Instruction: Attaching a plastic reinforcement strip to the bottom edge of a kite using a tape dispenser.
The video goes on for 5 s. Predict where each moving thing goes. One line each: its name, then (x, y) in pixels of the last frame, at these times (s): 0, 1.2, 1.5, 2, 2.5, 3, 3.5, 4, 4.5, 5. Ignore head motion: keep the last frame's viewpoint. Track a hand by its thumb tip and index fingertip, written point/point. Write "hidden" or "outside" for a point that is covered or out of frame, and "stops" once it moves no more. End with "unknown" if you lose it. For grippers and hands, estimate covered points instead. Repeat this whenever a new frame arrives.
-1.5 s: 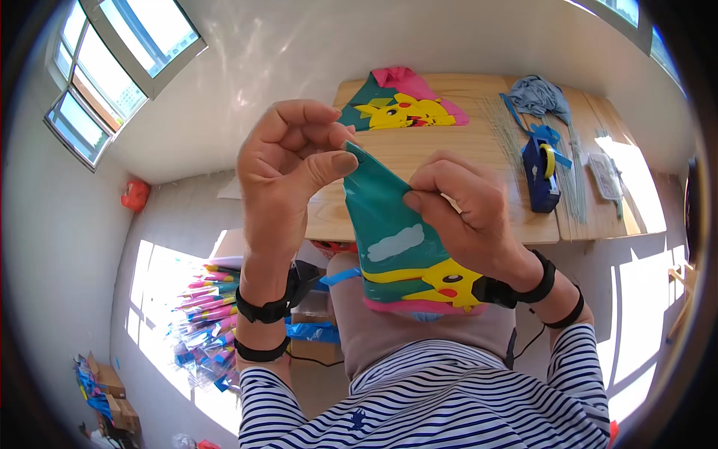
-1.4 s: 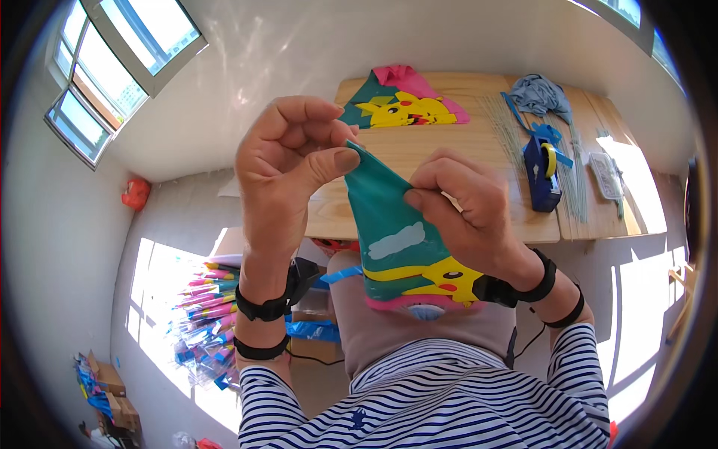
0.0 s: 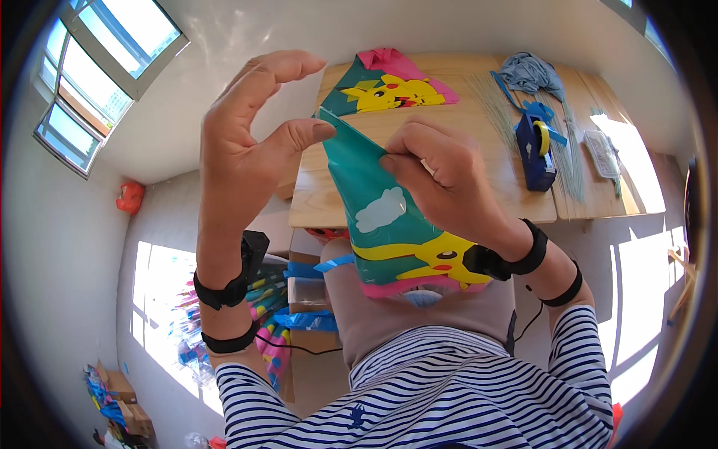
teal and pink Pikachu kite: (404, 238) (369, 190) (378, 192) (405, 137) (310, 48) (404, 154) (405, 163) stops
long blue plastic strips: (334, 264) (459, 253) (457, 246) (496, 174) (486, 141) (505, 164) (509, 181) stops
left hand: (325, 124)/(328, 76) (170, 121)/(176, 121) (182, 127)/(187, 129) (293, 96)/(294, 97) (293, 65)/(292, 57) (334, 199)/(332, 186) (339, 213)/(335, 199) (325, 219)/(312, 199) (339, 225)/(327, 204) (329, 217)/(320, 204)
right hand: (392, 163)/(396, 162) (499, 189)/(498, 177) (503, 187)/(504, 183) (493, 102)/(493, 97) (502, 28)/(501, 11) (473, 195)/(477, 175) (408, 230)/(406, 196) (393, 227)/(397, 195) (388, 233)/(396, 197) (388, 234)/(394, 198)

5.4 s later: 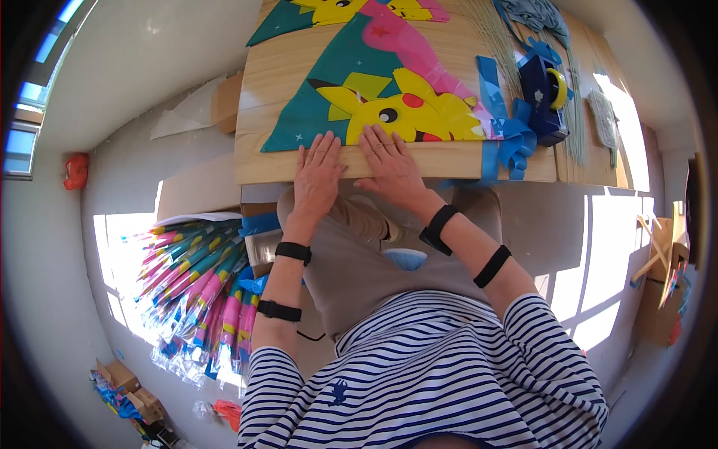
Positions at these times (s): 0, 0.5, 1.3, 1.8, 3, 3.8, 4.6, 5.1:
long blue plastic strips: (507, 132) (507, 132) (506, 129) (494, 119) (557, 117) (380, 110) (380, 119) (367, 127)
left hand: (342, 167)/(337, 140) (337, 165)/(334, 138) (400, 174)/(406, 147) unknown
right hand: (357, 184)/(362, 137) (430, 172)/(452, 134) (483, 127)/(486, 141) (519, 95)/(516, 87) outside (494, 135)/(494, 127) (476, 142)/(479, 135) (477, 143)/(479, 135)

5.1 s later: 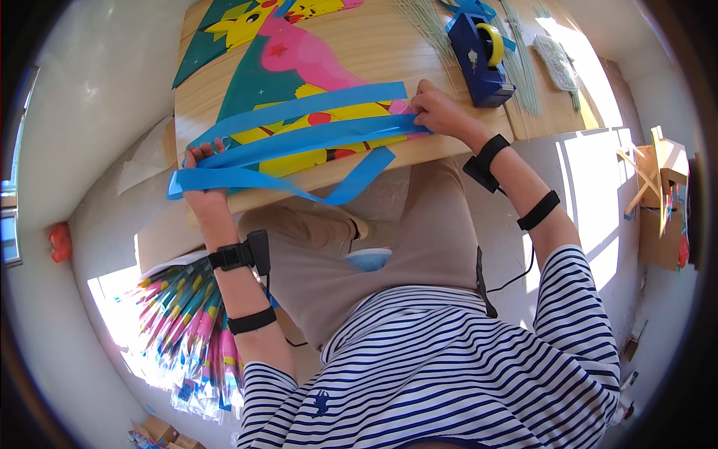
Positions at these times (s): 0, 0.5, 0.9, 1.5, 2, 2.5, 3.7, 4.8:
long blue plastic strips: (294, 140) (245, 155) (246, 163) (303, 138) (314, 135) (312, 147) (336, 148) (332, 146)
left hand: (184, 154)/(191, 150) (105, 191)/(108, 192) (111, 202)/(114, 201) (188, 154)/(187, 142) (238, 146)/(232, 138) (230, 175)/(226, 170) (228, 192)/(221, 183) (226, 193)/(223, 184)
right hand: (419, 123)/(419, 113) (431, 121)/(432, 115) (452, 105)/(449, 104) (455, 107)/(454, 105) (447, 108)/(446, 105) (447, 112)/(449, 104) (443, 112)/(442, 105) (442, 114)/(436, 106)

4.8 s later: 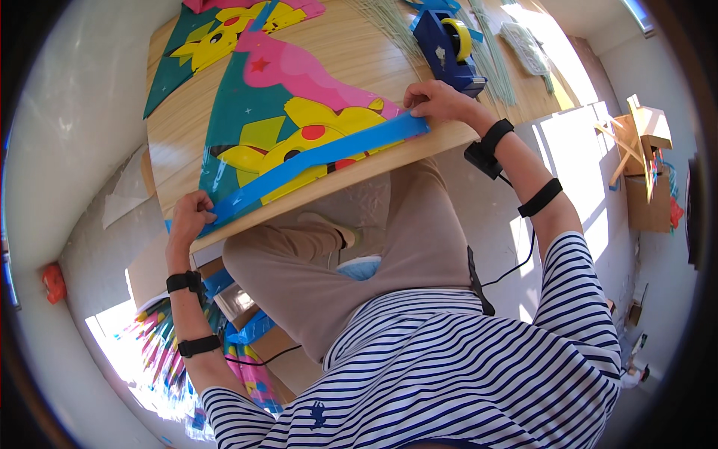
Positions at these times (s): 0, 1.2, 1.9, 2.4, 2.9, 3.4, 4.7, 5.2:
left hand: (210, 220)/(206, 211) (213, 223)/(206, 216) (212, 223)/(206, 217) (216, 224)/(209, 217) (218, 223)/(213, 215) (220, 222)/(223, 217) (230, 223)/(225, 221) (221, 217)/(217, 213)
right hand: (415, 115)/(409, 107) (420, 119)/(420, 113) (423, 114)/(418, 113) (425, 116)/(423, 111) (423, 114)/(417, 115) (421, 118)/(421, 110) (358, 181)/(374, 128) (381, 167)/(407, 120)

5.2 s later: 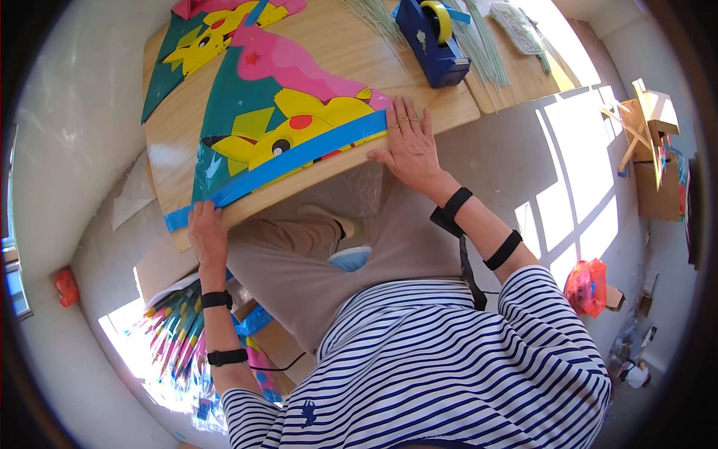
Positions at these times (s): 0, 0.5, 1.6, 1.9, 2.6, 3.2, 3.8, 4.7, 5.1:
long blue plastic strips: (294, 159) (294, 160) (272, 170) (277, 166) (297, 157) (298, 156) (297, 155) (275, 165) (260, 173)
left hand: (218, 211)/(214, 208) (217, 212)/(213, 210) (196, 226)/(189, 219) (258, 205)/(251, 184) (264, 203)/(258, 182) (264, 202)/(259, 180) (263, 200)/(260, 180) (272, 197)/(266, 172) (265, 203)/(253, 183)
right hand: (369, 155)/(393, 106) (411, 126)/(420, 105) (292, 213)/(277, 165) (292, 212)/(275, 165) (400, 99)/(391, 89) (403, 102)/(403, 100) (413, 116)/(404, 106) (274, 198)/(260, 162) (283, 208)/(263, 171)

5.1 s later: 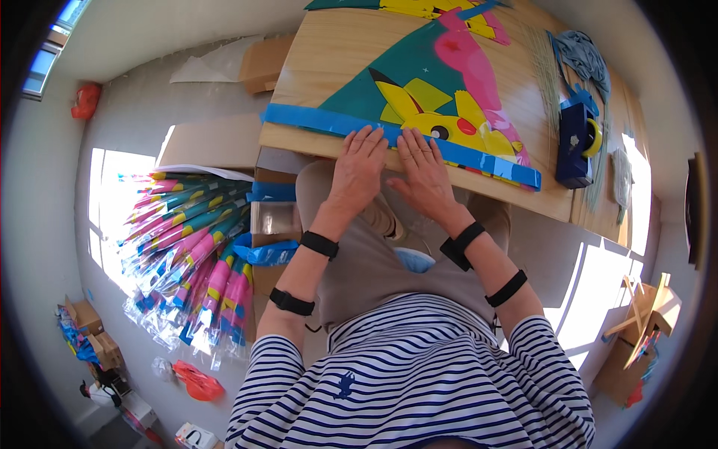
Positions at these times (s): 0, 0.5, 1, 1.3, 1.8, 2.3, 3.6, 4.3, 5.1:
long blue plastic strips: (398, 137) (352, 124) (327, 120) (324, 121) (380, 132) (413, 135) (466, 145) (476, 145) (478, 148)
right hand: (392, 179)/(402, 138) (356, 133)/(354, 96) (335, 132)/(330, 108) (334, 133)/(327, 114) (322, 124)/(316, 111) (444, 93)/(441, 79) (358, 111)/(365, 95) (392, 121)/(405, 117) (401, 126)/(412, 123)

